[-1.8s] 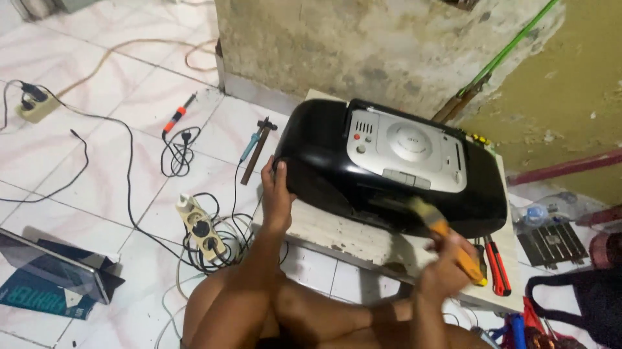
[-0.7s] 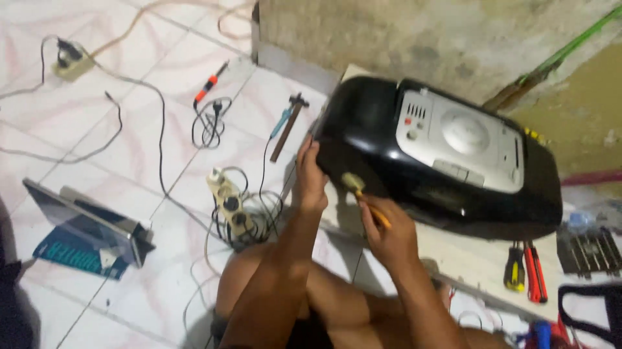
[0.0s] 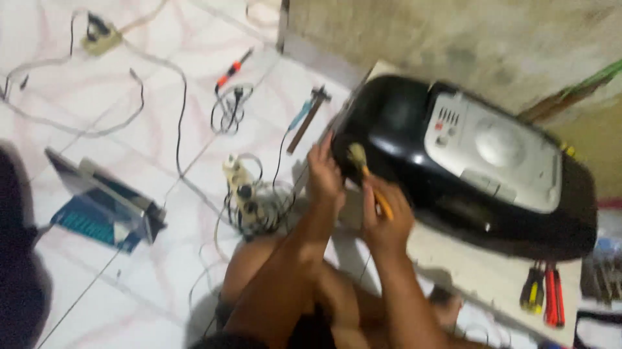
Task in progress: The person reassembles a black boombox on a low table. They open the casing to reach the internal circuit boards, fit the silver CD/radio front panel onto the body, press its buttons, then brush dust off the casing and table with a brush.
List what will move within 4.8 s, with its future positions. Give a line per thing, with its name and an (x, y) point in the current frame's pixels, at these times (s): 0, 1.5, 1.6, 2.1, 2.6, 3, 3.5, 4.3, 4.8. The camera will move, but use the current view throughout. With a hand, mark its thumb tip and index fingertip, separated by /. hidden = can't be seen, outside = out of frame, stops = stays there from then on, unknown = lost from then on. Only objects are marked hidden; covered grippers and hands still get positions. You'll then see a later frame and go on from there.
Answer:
black and silver boombox: (465, 167) (465, 173) (467, 167) (452, 170) (447, 173) (451, 170) (452, 175) (461, 172) (462, 171)
orange-handled paintbrush: (368, 177) (401, 241) (440, 250) (583, 278) (588, 268) (588, 286) outside (547, 284) (435, 227)
left hand: (312, 146)/(329, 132) (329, 140)/(335, 137) (330, 142)/(330, 135) (327, 147)/(334, 142) (322, 145)/(334, 152) (326, 144)/(337, 150) (337, 146)/(337, 146) (340, 142)/(335, 139) (341, 143)/(333, 134)
right hand: (365, 187)/(365, 182) (401, 249)/(403, 244) (441, 252)/(442, 251) (568, 277)/(576, 271) (578, 281)/(585, 268) (576, 311)/(588, 307) (617, 329)/outside (543, 307)/(556, 299) (435, 245)/(436, 229)

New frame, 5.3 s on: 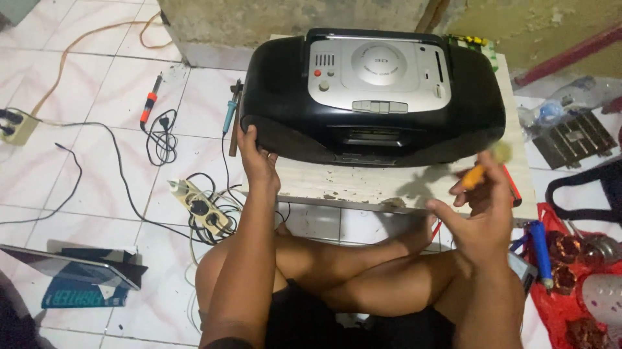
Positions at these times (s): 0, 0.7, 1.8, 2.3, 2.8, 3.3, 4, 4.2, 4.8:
black and silver boombox: (372, 99) (362, 99) (354, 93) (358, 96) (361, 97) (369, 98) (381, 98) stops
orange-handled paintbrush: (480, 171) (455, 152) (373, 145) (454, 160) (314, 158) (464, 169) (322, 172) (379, 178) (408, 184)
left hand: (252, 130)/(247, 116) (254, 135)/(247, 122) (251, 125)/(240, 120) (253, 125)/(243, 121) (252, 123)/(242, 119) (255, 127)/(245, 123) (256, 121)/(246, 115) (258, 118)/(247, 113) (265, 124)/(253, 122)
right hand: (430, 208)/(479, 155) (460, 155)/(459, 139) (374, 146)/(369, 137) (455, 162)/(455, 147) (313, 163)/(308, 146) (466, 169)/(470, 157) (316, 179)/(314, 162) (381, 184)/(380, 169) (403, 186)/(405, 185)

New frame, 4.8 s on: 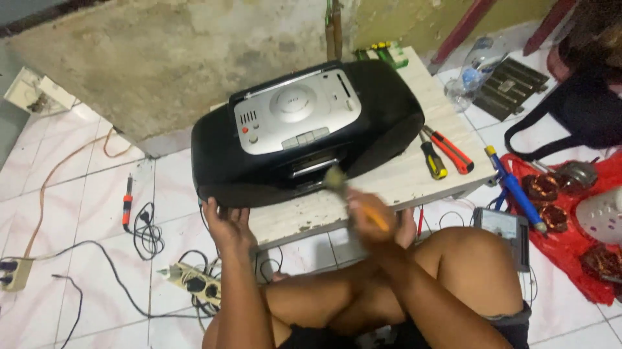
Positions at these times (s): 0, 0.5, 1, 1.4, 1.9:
black and silver boombox: (306, 136) (313, 143) (307, 136) (308, 131) (325, 147)
orange-handled paintbrush: (354, 199) (442, 108) (436, 104) (430, 100) (456, 141)
left hand: (213, 194)/(208, 195) (203, 149)/(196, 153) (201, 139)/(193, 142) (200, 159)/(184, 150) (192, 169)/(201, 161)
right hand: (350, 202)/(352, 200) (424, 95)/(429, 101) (407, 93)/(398, 109) (415, 103)/(414, 95) (439, 157)/(444, 121)

